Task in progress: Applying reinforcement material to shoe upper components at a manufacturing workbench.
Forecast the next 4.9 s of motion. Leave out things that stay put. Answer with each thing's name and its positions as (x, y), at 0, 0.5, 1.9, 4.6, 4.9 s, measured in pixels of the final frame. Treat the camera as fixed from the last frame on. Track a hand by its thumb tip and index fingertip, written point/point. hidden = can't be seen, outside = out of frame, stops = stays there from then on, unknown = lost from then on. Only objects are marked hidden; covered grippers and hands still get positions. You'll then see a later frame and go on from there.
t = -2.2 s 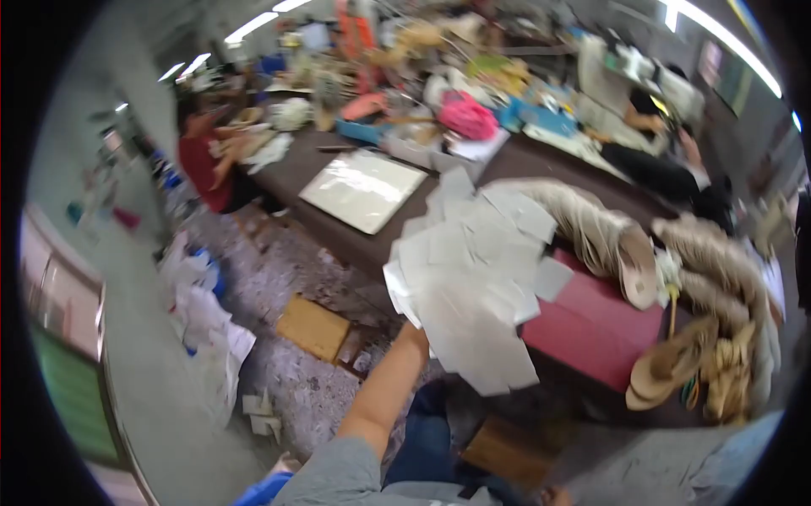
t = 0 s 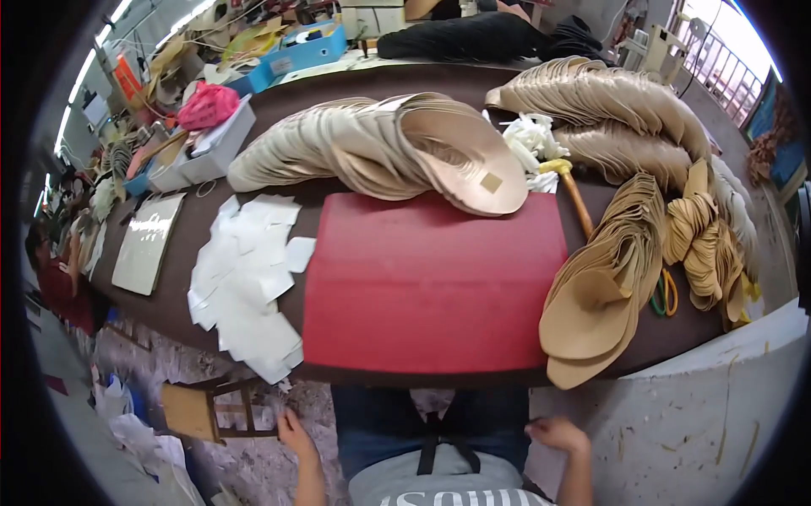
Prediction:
cream shoe upper: (471, 158) (446, 153) (436, 286) stops
white reinforcement sheet: hidden hidden hidden (215, 347) (202, 335)
left hand: (298, 415)/(306, 411) (388, 228)/(392, 190) (576, 343)/(575, 306) (253, 396)/(245, 385) (243, 448)/(245, 440)
right hand: (527, 431)/(525, 422) (425, 202)/(425, 186) (623, 287)/(655, 256) (218, 324)/(221, 324) (213, 327)/(215, 326)

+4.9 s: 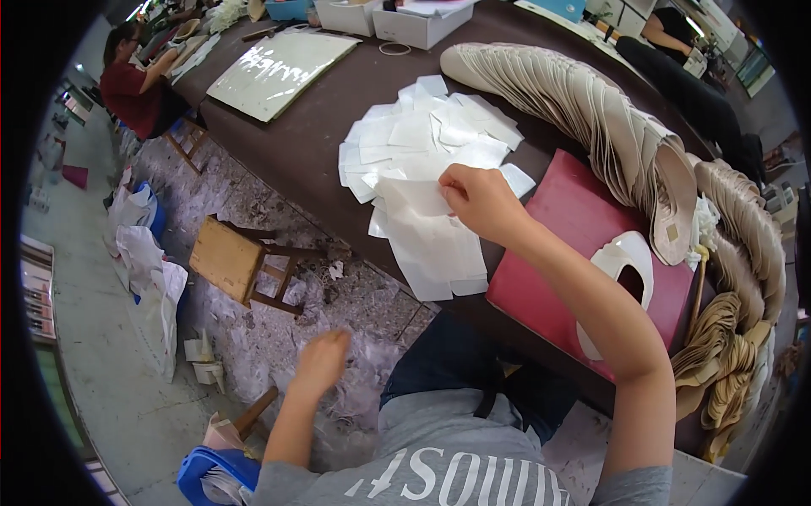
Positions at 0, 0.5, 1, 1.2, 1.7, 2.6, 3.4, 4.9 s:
cream shoe upper: (621, 278) (621, 278) (621, 278) (621, 278) (660, 260) (668, 241) (648, 267) (628, 291)
white reinforcement sheet: (416, 199) (437, 98) (641, 385) (716, 353) (742, 333) (751, 273) (717, 289) (691, 305)
left hand: (344, 351)/(347, 340) (435, 338)/(441, 317) (611, 405)/(647, 402) (585, 351)/(606, 327) (709, 306)/(716, 274) (732, 289)/(732, 277) (720, 298)/(716, 295) (691, 284)/(693, 274)
right hand: (449, 199)/(447, 198) (505, 147)/(498, 146) (652, 403)/(647, 381) (714, 363)/(717, 354) (728, 347)/(731, 343) (743, 302)/(761, 293) (748, 290)/(746, 281) (707, 307)/(700, 306)

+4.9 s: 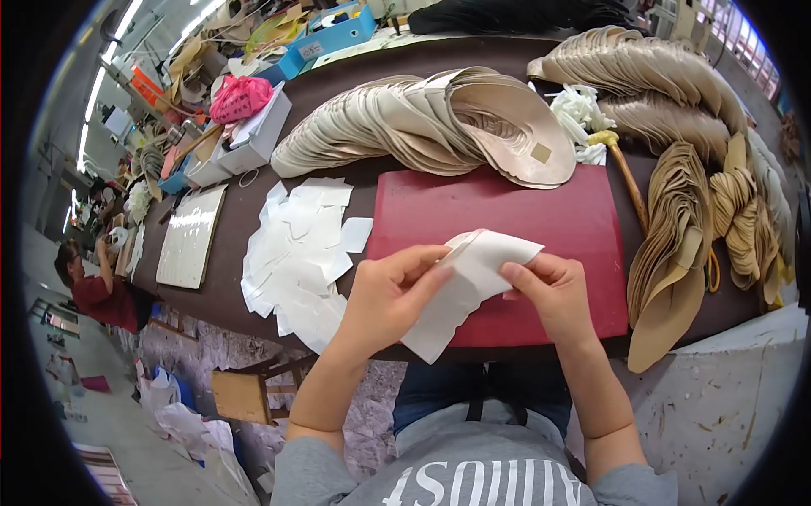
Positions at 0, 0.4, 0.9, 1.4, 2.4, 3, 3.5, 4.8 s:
cream shoe upper: (466, 285) (486, 266) (434, 286) (452, 303) (494, 214) (485, 228) stops
white reinforcement sheet: (466, 288) (482, 265) hidden hidden hidden hidden hidden hidden
small bunch of white foam strips: hidden hidden hidden hidden hidden (608, 88) (606, 153) (612, 174)
left hand: (438, 273)/(444, 256) (419, 307)/(430, 276) (480, 265)/(491, 252) (504, 271)/(510, 262) (505, 261)/(513, 233) (502, 133)/(508, 119) (495, 133)/(503, 121) (609, 173)/(616, 168)
right hand: (508, 268)/(502, 271) (509, 256)/(508, 245) (531, 279)/(524, 259) (549, 260)/(537, 255) (579, 109)/(582, 91) (616, 97)/(606, 83) (604, 128)/(608, 124) (641, 180)/(638, 177)

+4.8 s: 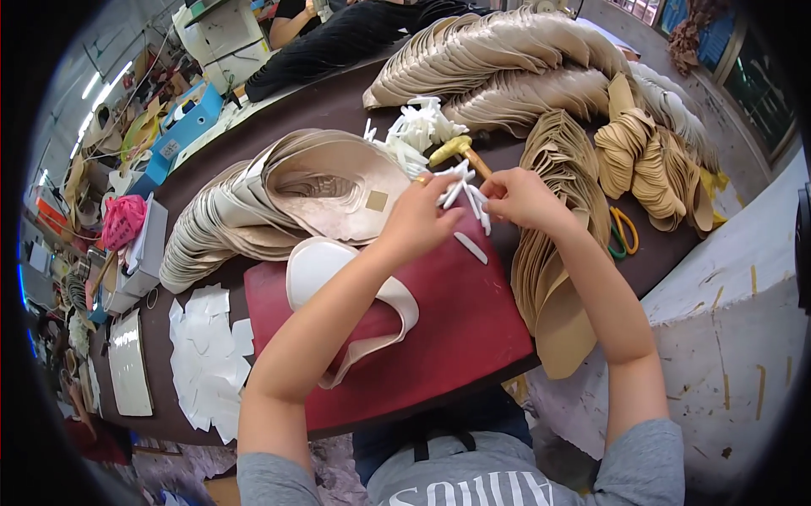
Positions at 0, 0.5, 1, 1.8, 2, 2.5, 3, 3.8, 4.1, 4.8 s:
cream shoe upper: (355, 304) (355, 304) (393, 341) (398, 359) (401, 349) (392, 350) (376, 363) (347, 344) (335, 397) (369, 329)
white reinforcement sheet: hidden hidden (350, 394) (340, 429) (344, 427) (349, 419) (331, 421) (307, 409) (274, 468) hidden
white foam strip: (479, 196) (493, 196) (363, 411) (329, 402) (328, 396) (332, 388) (321, 398) (311, 452) (308, 476) hidden
small bunch of white foam strips: (465, 202) (461, 249) stops
left hand: (448, 217)/(457, 205) (409, 254)/(410, 226) (325, 402)/(328, 369) (315, 425)/(332, 385) (328, 415)/(334, 382) (333, 407)/(333, 382) (312, 421)/(306, 401) (300, 421)/(292, 392) (291, 478)/(297, 435) (401, 400)/(412, 380)
right hand: (492, 208)/(488, 204) (489, 228)/(484, 209) (375, 407)/(373, 386) (343, 399)/(347, 388) (342, 397)/(345, 385) (358, 386)/(363, 373) (346, 398)/(346, 389) (326, 409)/(326, 405) (370, 383)/(366, 362) (545, 368)/(553, 352)

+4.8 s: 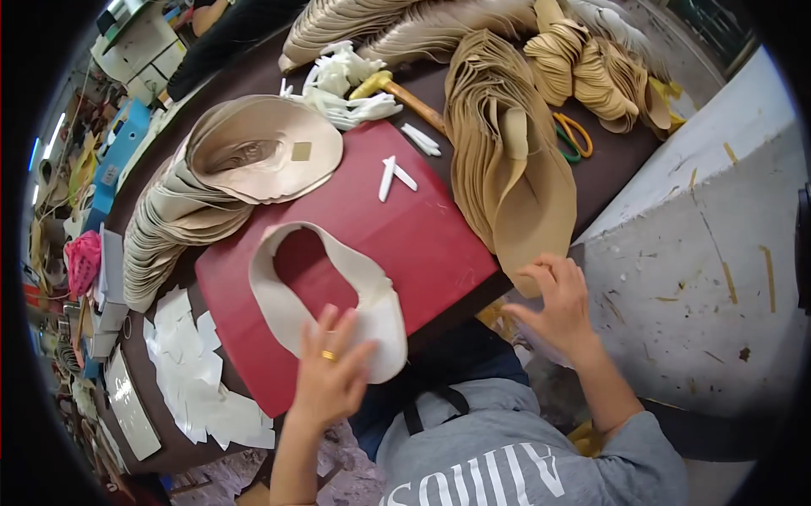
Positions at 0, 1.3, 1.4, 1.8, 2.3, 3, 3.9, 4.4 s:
cream shoe upper: (329, 301) (309, 330) (310, 328) (314, 325) (311, 326) (313, 331) (315, 351) (319, 373)
tan shoe lining: (532, 215) (329, 351) (331, 351) (336, 349) (334, 349) (331, 353) (328, 332) (325, 358)
left hand: (364, 369)/(369, 343) (315, 374)/(295, 364) (317, 373)/(296, 364) (324, 371)/(301, 363) (324, 373)/(302, 365) (311, 377)/(295, 382) (388, 366)/(362, 340) (384, 365)/(363, 343)
right hand: (521, 299)/(526, 277) (364, 339)/(359, 326) (366, 337)/(362, 323) (372, 335)/(367, 322) (369, 338)/(364, 326) (368, 343)/(364, 329) (359, 308)/(348, 303) (354, 325)/(335, 318)

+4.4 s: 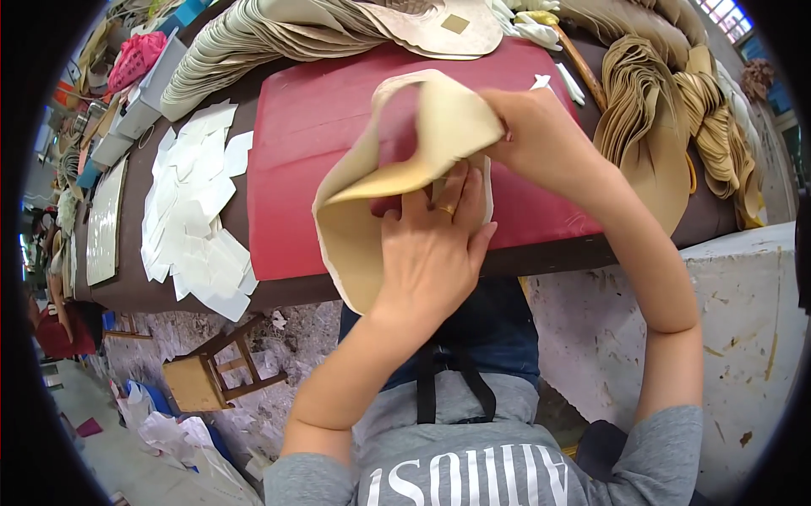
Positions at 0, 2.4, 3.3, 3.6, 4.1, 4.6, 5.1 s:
cream shoe upper: (380, 190) (386, 191) (441, 144) (451, 124) (485, 116) (538, 125) (523, 117)
tan shoe lining: (405, 171) (386, 193) (447, 133) (459, 105) (542, 104) hidden hidden
left hand: (474, 226)/(470, 178) (487, 194)/(481, 167) (517, 160)/(509, 131) (512, 138)/(504, 122) (494, 165)/(490, 160) (503, 160)/(509, 143) (508, 148)/(516, 126)
right hand: (487, 137)/(470, 112) (515, 144)/(506, 128) (526, 122)/(526, 111) (527, 113)/(528, 104) (532, 131)/(547, 146) (564, 131)/(579, 137) (560, 126)/(573, 128)

